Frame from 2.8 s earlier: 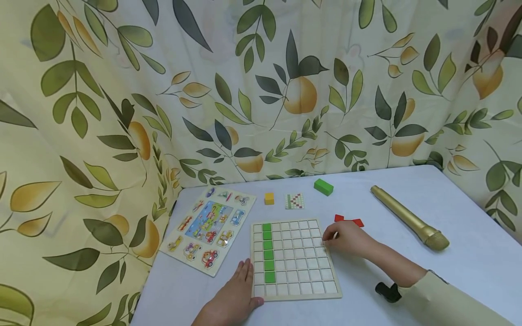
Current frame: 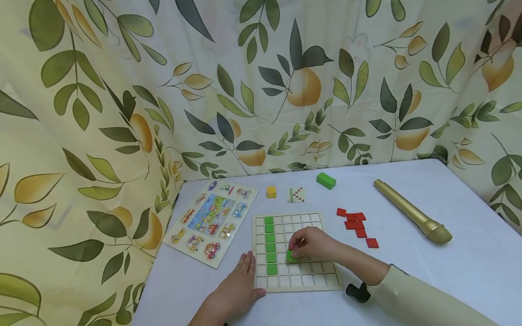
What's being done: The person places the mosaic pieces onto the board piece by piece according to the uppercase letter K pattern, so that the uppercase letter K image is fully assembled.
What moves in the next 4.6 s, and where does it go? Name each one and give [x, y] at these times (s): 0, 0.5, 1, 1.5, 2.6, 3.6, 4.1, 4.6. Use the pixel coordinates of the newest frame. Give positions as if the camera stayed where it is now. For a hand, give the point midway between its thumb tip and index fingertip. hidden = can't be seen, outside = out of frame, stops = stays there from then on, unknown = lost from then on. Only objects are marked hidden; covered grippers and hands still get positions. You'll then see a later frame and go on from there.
green square mosaic tile: [290, 256] [276, 275] [272, 281] stops
red square mosaic tile: [372, 243] [372, 243] [372, 243] [372, 243] hidden [372, 241] [373, 243] [353, 234]
right hand: [299, 253] [284, 272] [279, 279] [280, 281] [341, 239] [378, 243] [380, 242] [362, 234]

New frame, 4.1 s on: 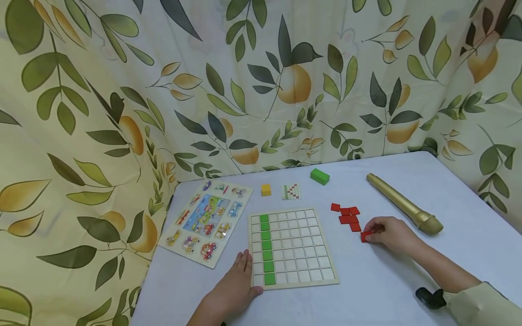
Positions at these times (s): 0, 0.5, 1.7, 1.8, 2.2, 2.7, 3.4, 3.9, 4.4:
red square mosaic tile: [366, 236] [347, 229] [290, 234] [286, 236] [277, 242] stops
right hand: [373, 236] [356, 228] [298, 231] [295, 233] [287, 239] [285, 241] [291, 239] [326, 228] [358, 225]

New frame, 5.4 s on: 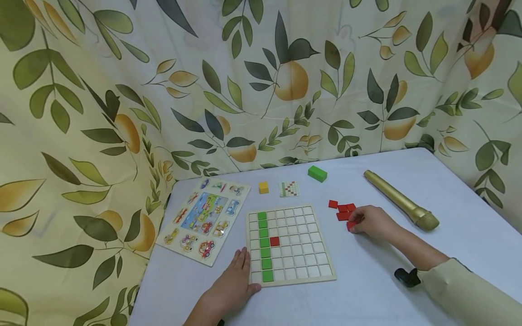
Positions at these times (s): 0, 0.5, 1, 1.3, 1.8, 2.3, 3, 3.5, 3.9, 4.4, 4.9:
red square mosaic tile: [352, 225] [334, 223] [306, 221] [293, 223] [284, 230] stops
right hand: [359, 227] [343, 220] [314, 219] [301, 220] [292, 227] [291, 229] [298, 221] [334, 213] [356, 214] stops

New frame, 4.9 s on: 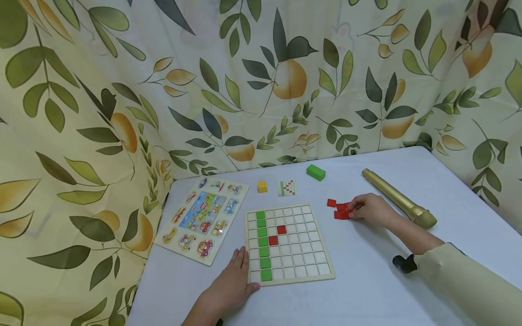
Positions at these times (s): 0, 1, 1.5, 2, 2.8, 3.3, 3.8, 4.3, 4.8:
red square mosaic tile: [347, 215] [306, 209] [292, 217] stops
right hand: [357, 214] [315, 206] [301, 213] [298, 216] [316, 206] [346, 206] [355, 215] [347, 215] [343, 213]

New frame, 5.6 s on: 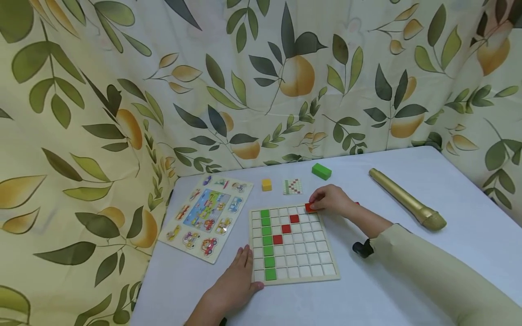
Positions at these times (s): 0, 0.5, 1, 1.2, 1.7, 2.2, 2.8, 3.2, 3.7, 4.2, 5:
red square mosaic tile: [355, 205] [355, 205] [355, 205] [355, 205] hidden hidden [356, 205] [354, 208] [347, 210] [325, 220] [295, 244]
right hand: [319, 205] [312, 205] [310, 207] [310, 207] [325, 201] [354, 200] [362, 205] [363, 206] [356, 208] [334, 217] [303, 239]

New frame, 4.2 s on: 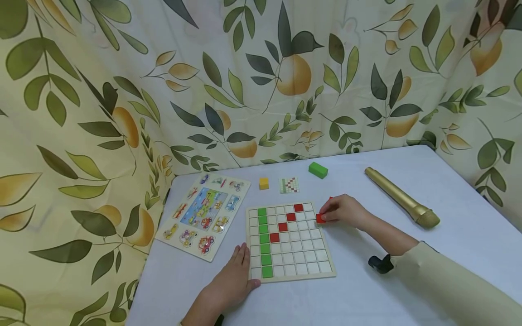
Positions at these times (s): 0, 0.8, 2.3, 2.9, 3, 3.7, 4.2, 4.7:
red square mosaic tile: [321, 218] [291, 242] [286, 246] stops
red square mosaic tile: [342, 205] [342, 205] [342, 205] [342, 205] [342, 205] [341, 205] [334, 212] [314, 234]
right hand: [330, 215] [299, 237] [308, 230] [342, 208] [346, 207] [351, 205] [344, 212] [324, 231]

